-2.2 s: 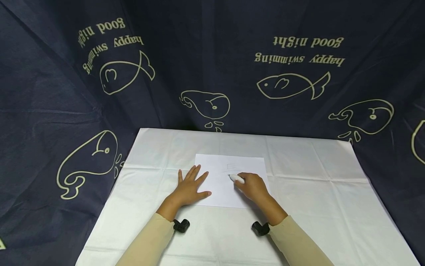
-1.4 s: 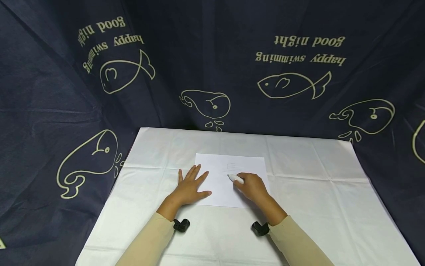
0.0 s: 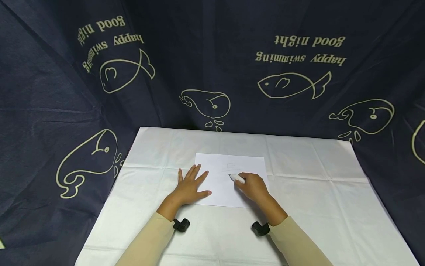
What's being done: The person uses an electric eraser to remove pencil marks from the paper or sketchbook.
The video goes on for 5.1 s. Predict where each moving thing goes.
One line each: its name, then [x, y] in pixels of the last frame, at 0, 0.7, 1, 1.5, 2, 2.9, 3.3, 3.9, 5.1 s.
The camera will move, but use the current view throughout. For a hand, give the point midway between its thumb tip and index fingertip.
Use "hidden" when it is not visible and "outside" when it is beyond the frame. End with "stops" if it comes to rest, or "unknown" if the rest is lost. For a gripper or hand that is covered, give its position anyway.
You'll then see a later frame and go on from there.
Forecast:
white electric eraser: [237, 178] [239, 177] [241, 177] [245, 176] [247, 175] [245, 176] stops
right hand: [240, 180] [241, 179] [244, 179] [249, 178] [251, 178] [249, 179] stops

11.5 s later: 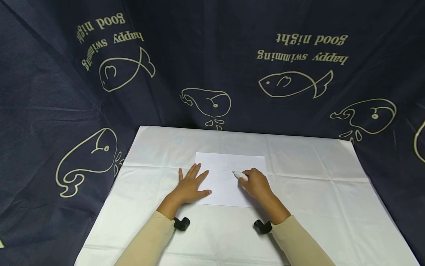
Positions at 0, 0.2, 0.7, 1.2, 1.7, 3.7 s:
white electric eraser: [241, 176] [244, 175] [250, 174] [249, 173] stops
right hand: [245, 178] [248, 177] [254, 176] stops

